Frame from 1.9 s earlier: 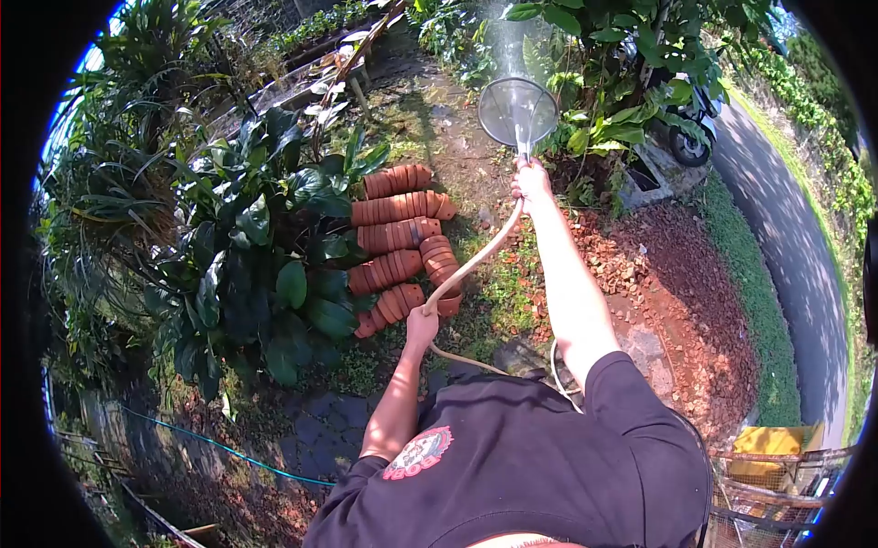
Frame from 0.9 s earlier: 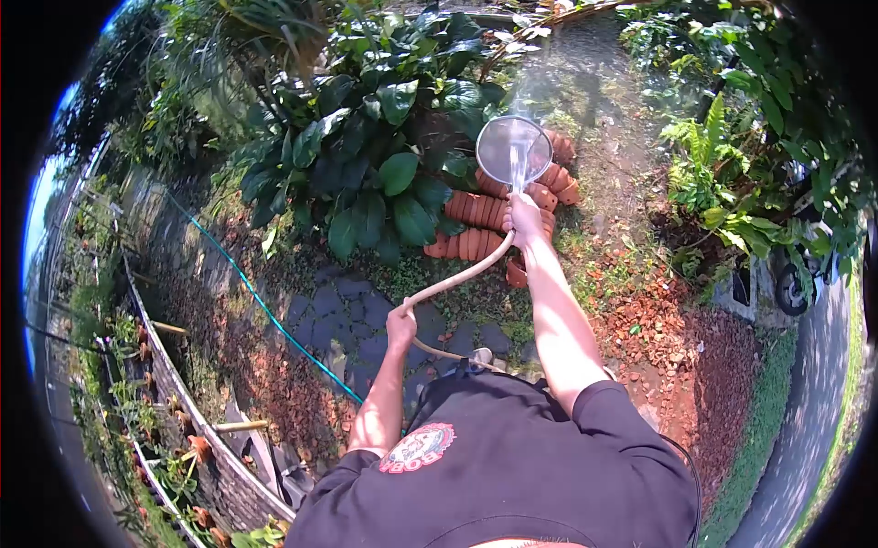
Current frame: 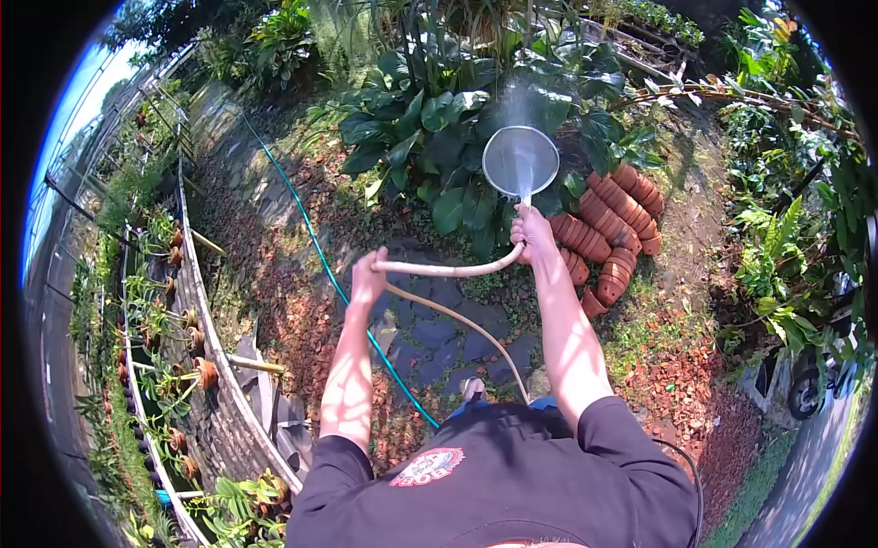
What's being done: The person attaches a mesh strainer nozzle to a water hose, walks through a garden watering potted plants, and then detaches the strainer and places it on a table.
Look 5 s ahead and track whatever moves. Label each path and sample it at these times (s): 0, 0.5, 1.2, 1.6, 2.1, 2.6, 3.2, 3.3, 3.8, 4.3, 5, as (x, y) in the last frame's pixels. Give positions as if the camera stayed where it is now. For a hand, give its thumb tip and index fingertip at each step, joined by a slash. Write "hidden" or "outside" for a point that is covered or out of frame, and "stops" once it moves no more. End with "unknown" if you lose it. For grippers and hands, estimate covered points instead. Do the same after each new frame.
round mesh strainer: (521, 163) (450, 153) (531, 160) (565, 139) (552, 160) (500, 282) (594, 304) (586, 299) (524, 254) (402, 235) (510, 280)
beige water hose: (453, 271) (430, 301) (505, 330) (532, 331) (496, 379) (460, 443) (502, 428) (502, 426) (485, 398) (418, 383) (441, 407)
left hand: (384, 250)/(379, 266) (386, 330)/(388, 346) (454, 362)/(452, 380) (480, 379)/(479, 395) (447, 418)/(447, 426) (419, 467)/(424, 476) (442, 456)/(439, 464) (443, 450)/(439, 461) (428, 430)/(429, 441) (382, 426)/(388, 436) (381, 409)/(383, 422)
right hand: (521, 205)/(517, 209) (456, 204)/(455, 209) (542, 217)/(534, 218) (565, 205)/(558, 208) (546, 243)/(540, 246) (506, 341)/(499, 340) (574, 342)/(572, 342) (571, 341)/(568, 341) (527, 299)/(523, 300) (424, 279)/(423, 281) (507, 333)/(501, 333)

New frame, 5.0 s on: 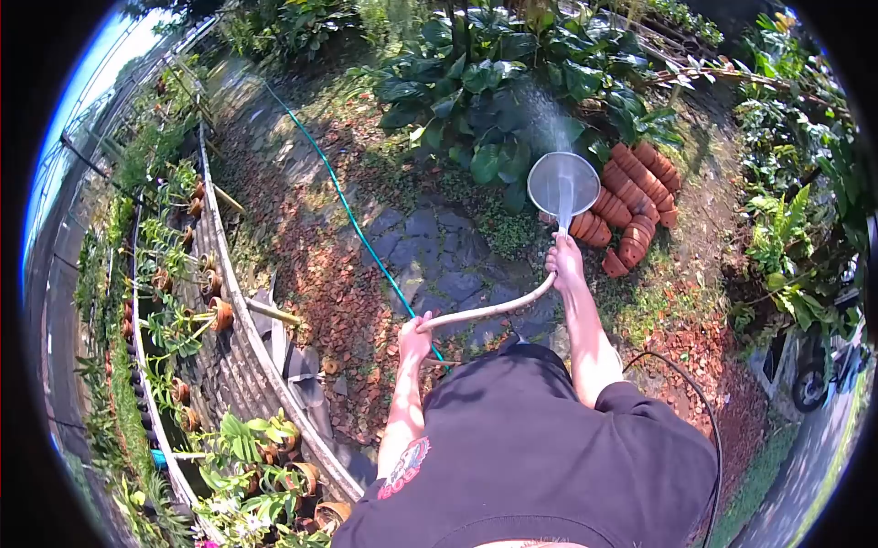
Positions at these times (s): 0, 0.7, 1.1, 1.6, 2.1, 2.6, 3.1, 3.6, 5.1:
round mesh strainer: (564, 186) (620, 174) (611, 157) (730, 214) (766, 278) (795, 360) (788, 447) (766, 497) (680, 285)
beige water hose: (494, 310) (532, 282) (540, 282) (643, 274) (671, 322) (680, 347) (720, 404) (701, 469) (543, 335)
left hand: (429, 314)/(429, 332) (470, 284)/(462, 298) (481, 305)/(476, 320) (583, 270)/(572, 274) (622, 309)/(610, 308) (587, 303)/(574, 303) (675, 359)/(653, 343) (658, 424)/(641, 416) (422, 299)/(411, 305)
right hand: (561, 235)/(554, 236) (608, 217)/(603, 218) (603, 204)/(599, 204) (714, 241)/(709, 241) (742, 304)/(738, 302) (770, 374)/(765, 371) (768, 451)/(766, 447) (746, 501)/(745, 498) (661, 321)/(656, 317)

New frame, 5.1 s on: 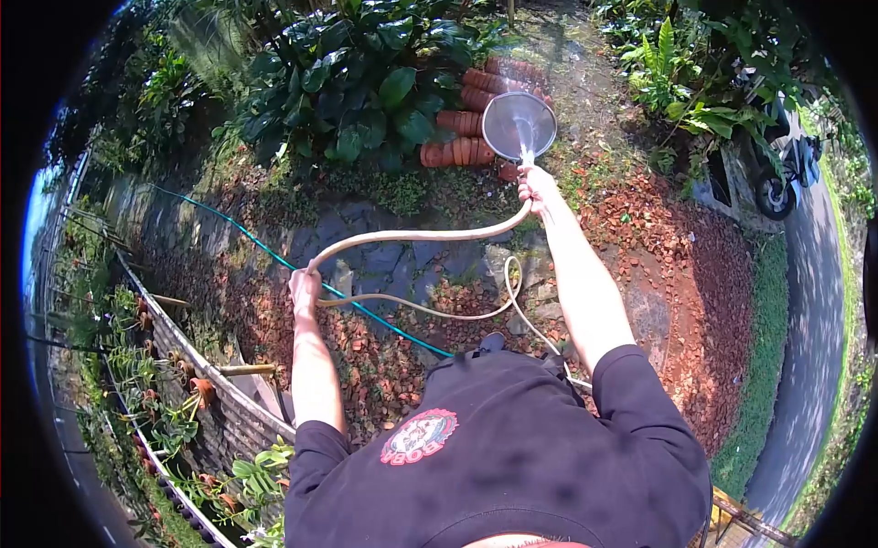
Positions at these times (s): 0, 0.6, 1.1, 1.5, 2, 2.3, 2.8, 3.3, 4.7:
round mesh strainer: (520, 129) (423, 166) (402, 161) (308, 185) (268, 186) (330, 168) (647, 246) (684, 492) outside
beige water hose: (420, 234) (395, 300) (383, 323) (335, 337) (301, 338) (318, 326) (496, 292) (666, 399) (588, 544)
left hand: (314, 262)/(312, 273) (296, 325)/(310, 334) (314, 380)/(322, 383) (291, 393)/(308, 398) (287, 399)/(304, 408) (291, 382)/(306, 394) (395, 277)/(386, 294) (645, 306)/(634, 299) (663, 465)/(656, 449)
right hand: (522, 167)/(517, 167) (447, 202)/(443, 207) (427, 202)/(425, 208) (343, 217)/(343, 224) (303, 221)/(299, 221) (355, 205)/(351, 209) (623, 280)/(617, 278) (666, 479)/(663, 476) outside

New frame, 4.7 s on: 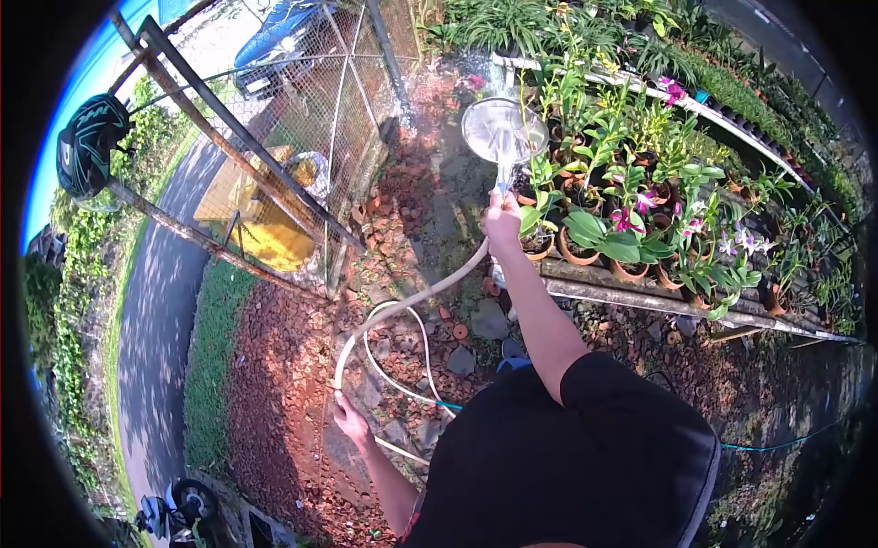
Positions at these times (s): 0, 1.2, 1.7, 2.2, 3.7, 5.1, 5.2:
round mesh strainer: (503, 133) (651, 203) (675, 236) (686, 252) (733, 288) (440, 57) (426, 54)
beige water hose: (409, 301) (484, 279) (544, 327) (574, 384) (584, 419) (312, 195) (319, 182)
left hand: (337, 393)/(350, 406) (380, 297)/(381, 310) (428, 343)/(420, 359) (447, 420)/(439, 433) (462, 466)/(462, 474) (273, 301)/(284, 310) (274, 281)/(282, 287)
right hand: (494, 191)/(490, 198) (632, 245)/(627, 247) (662, 279)/(659, 285) (676, 300)/(672, 309) (705, 331)/(700, 337) (422, 91)/(417, 97) (411, 90)/(410, 91)

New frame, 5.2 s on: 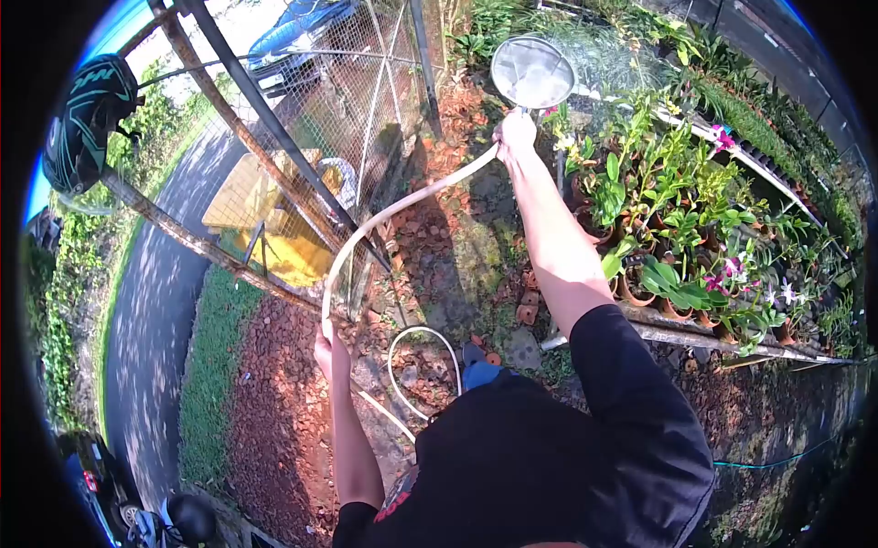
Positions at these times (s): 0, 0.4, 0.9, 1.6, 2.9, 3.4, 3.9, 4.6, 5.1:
round mesh strainer: (532, 74) (545, 56) (543, 37) (555, 3) outside outside outside outside outside
beige water hose: (398, 205) (413, 126) (432, 80) (472, 32) outside outside outside outside outside
left hand: (330, 322)/(336, 329) (333, 205)/(333, 220) (371, 124)/(371, 138) (416, 56)/(414, 67) (454, 3)/(453, 9) outside/(468, 4) outside outside outside
right hand: (510, 111)/(508, 111) (532, 80)/(527, 83) (536, 57)/(531, 60) (549, 18)/(546, 21) outside outside outside outside outside

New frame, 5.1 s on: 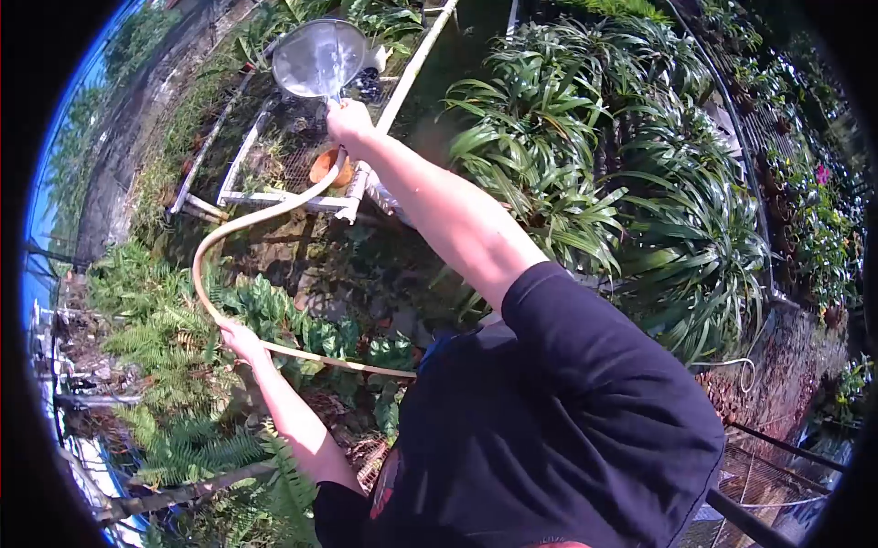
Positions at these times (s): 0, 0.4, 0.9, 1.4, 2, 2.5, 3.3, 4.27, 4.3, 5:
round mesh strainer: (321, 60) (253, 82) (216, 89) (192, 101) (183, 109) (182, 95) (159, 129) (151, 150) (150, 150) (146, 141)
beige water hose: (239, 223) (202, 224) (182, 214) (155, 199) (146, 201) (129, 165) (191, 198) (187, 200) (186, 199) (175, 202)
left hand: (218, 322)/(229, 316) (180, 317)/(196, 321) (175, 305)/(191, 308) (142, 275)/(153, 279) (136, 268)/(145, 269) (108, 222)/(116, 226) (195, 232)/(200, 239) (192, 205)/(198, 206) (191, 204)/(196, 205) (179, 207)/(184, 205)
right hand: (330, 103)/(329, 117) (268, 117)/(267, 127) (231, 109)/(232, 117) (206, 118)/(206, 123) (191, 126)/(190, 133) (188, 114)/(188, 118) (175, 148)/(174, 149) (170, 171)/(168, 175) (170, 171)/(168, 175) (164, 167)/(159, 175)

